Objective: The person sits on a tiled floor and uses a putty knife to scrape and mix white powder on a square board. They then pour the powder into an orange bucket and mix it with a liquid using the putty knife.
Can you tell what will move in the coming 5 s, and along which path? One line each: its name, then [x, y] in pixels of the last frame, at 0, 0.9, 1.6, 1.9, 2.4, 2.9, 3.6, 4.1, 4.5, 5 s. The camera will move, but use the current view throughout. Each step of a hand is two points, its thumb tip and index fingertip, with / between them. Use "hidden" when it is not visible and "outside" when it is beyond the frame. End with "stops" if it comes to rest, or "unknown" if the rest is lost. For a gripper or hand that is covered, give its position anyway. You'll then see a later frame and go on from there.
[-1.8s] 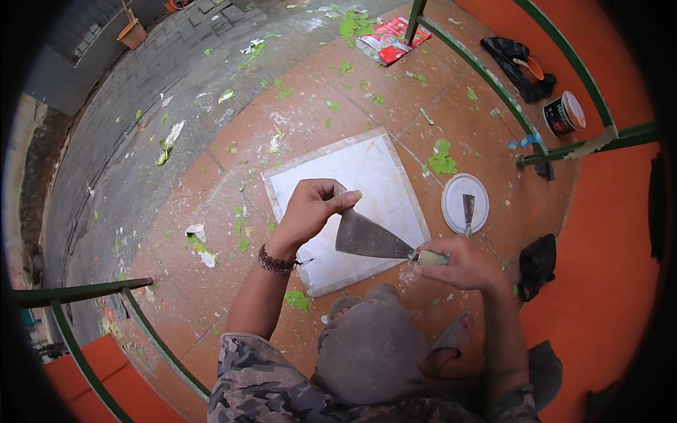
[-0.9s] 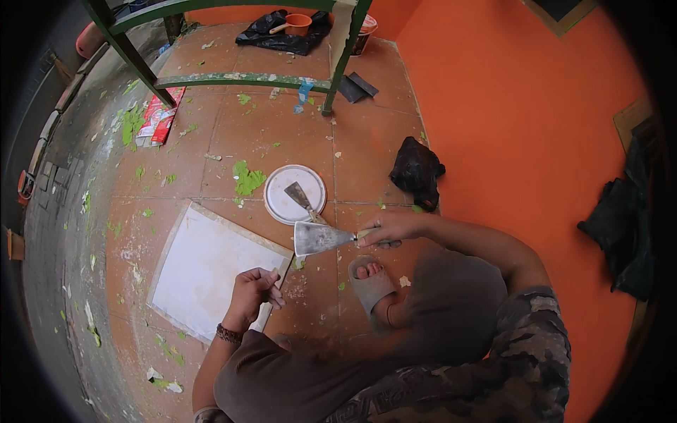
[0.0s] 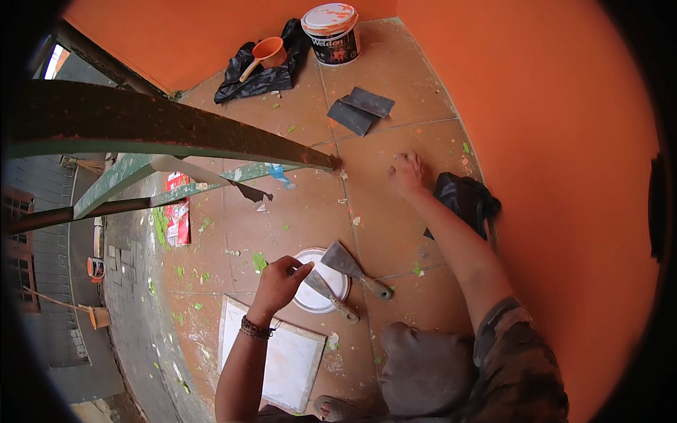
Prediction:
left hand: [303, 271]/[295, 274] [148, 149]/[129, 154] [134, 172]/[138, 147] [153, 146]/[137, 153] [107, 190]/[116, 189] [201, 290]/[302, 216] [224, 351]/[299, 305] [227, 326]/[236, 321] [237, 317]/[225, 330] [223, 298]/[225, 298]
right hand: [390, 173]/[396, 163] [403, 171]/[415, 155] [452, 107]/[419, 111] [437, 140]/[404, 149] [417, 89]/[350, 93] [264, 231]/[279, 204] [271, 284]/[280, 247] [327, 330]/[323, 321] [492, 247]/[483, 254] unknown

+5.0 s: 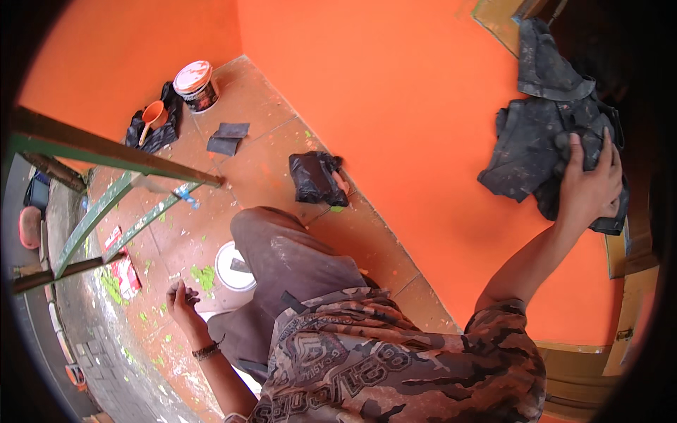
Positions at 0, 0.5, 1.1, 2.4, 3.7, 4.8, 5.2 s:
dark gray rag: [550, 143] [509, 187] [263, 156] [261, 202] [250, 209] stops
left hand: [179, 283]/[180, 284] [181, 303]/[183, 306] [209, 300]/[210, 303] [235, 234]/[233, 238] [157, 149]/[151, 147] [143, 143]/[145, 147] [148, 144]/[142, 144]
right hand: [579, 136]/[608, 133] [593, 145]/[610, 146] [272, 130]/[273, 112] [267, 180]/[268, 175] [260, 182]/[266, 172] stops

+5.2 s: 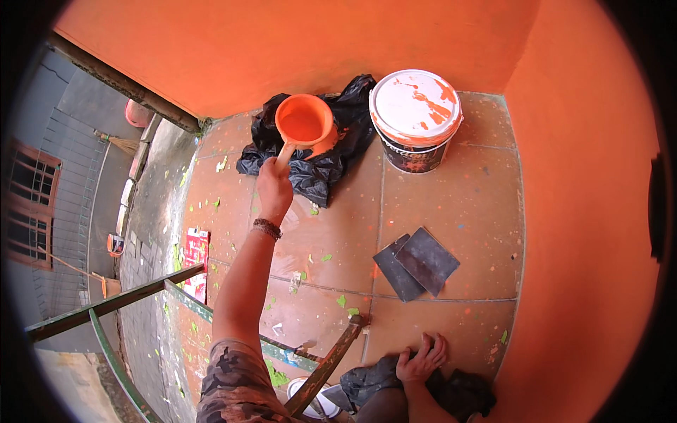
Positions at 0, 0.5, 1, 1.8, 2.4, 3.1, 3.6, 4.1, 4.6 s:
orange plastic dipper: [305, 123] [306, 124] [288, 123] [298, 137] [299, 127] [307, 137] stops
left hand: [286, 167]/[277, 160] [286, 178]/[277, 169] [285, 178]/[276, 175] [291, 171]/[289, 176] [296, 160]/[299, 167] [339, 220]/[324, 225] outside/[331, 418] outside [219, 408]/[219, 408]
right hand: [409, 347]/[427, 336] [410, 347]/[428, 335] [409, 348]/[427, 335] [410, 347]/[427, 336] [411, 345]/[430, 334] [412, 338]/[429, 327] [412, 340]/[429, 324] outside outside/[480, 415]

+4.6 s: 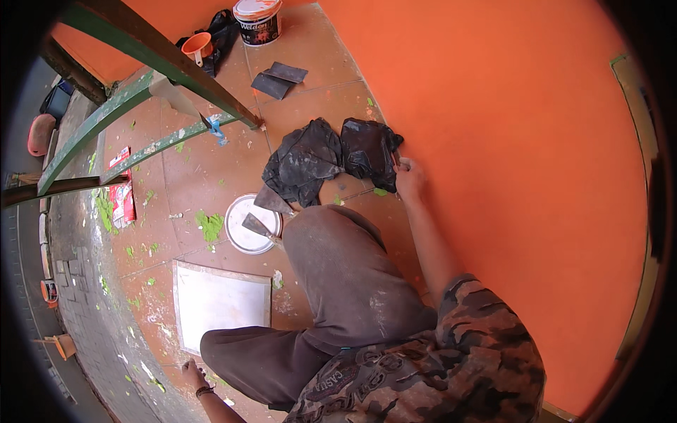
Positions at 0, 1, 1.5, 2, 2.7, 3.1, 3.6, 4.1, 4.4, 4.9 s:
plastic bag of white powder: hidden [397, 147] [277, 167] [195, 361] [223, 336] [228, 321] [226, 312] stops
white square board: [221, 307] [221, 307] [222, 315] [208, 330] stops
left hand: [190, 359]/[192, 361] [204, 342]/[194, 335] [244, 334]/[214, 326] [222, 360]/[186, 344] [237, 354]/[219, 327] [215, 331]/[216, 311] [212, 323]/[214, 306] stops
right hand: [403, 167]/[403, 159] [412, 118]/[415, 117] [277, 98]/[287, 91] [184, 350]/[182, 346] [189, 321]/[198, 312] [201, 316]/[206, 301] [199, 303]/[201, 292] [199, 304]/[206, 295] [199, 299]/[204, 291] [203, 314]/[203, 301]

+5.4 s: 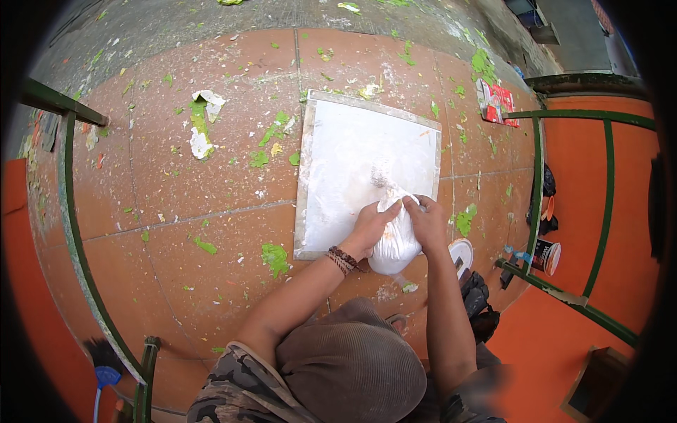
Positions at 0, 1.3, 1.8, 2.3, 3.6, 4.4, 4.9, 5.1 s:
right hand: [406, 198]/[409, 200] [411, 201]/[411, 200] [408, 199]/[407, 202] [408, 198]/[407, 200] [409, 200]/[411, 201] [420, 194]/[417, 193] [410, 202]/[414, 200] [411, 202]/[415, 199]

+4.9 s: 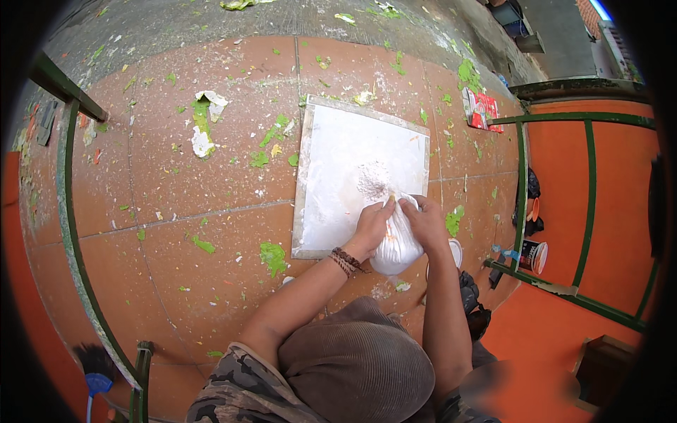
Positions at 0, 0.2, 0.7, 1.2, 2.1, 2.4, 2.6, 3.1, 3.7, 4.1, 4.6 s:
right hand: [403, 201]/[406, 200] [404, 201]/[407, 200] [403, 201]/[405, 202] [411, 199]/[409, 202] [402, 202]/[404, 204] [409, 198]/[407, 200] [402, 204]/[403, 206] [405, 201]/[405, 202] [402, 204]/[403, 203] [409, 199]/[406, 200] [416, 217]/[411, 213]

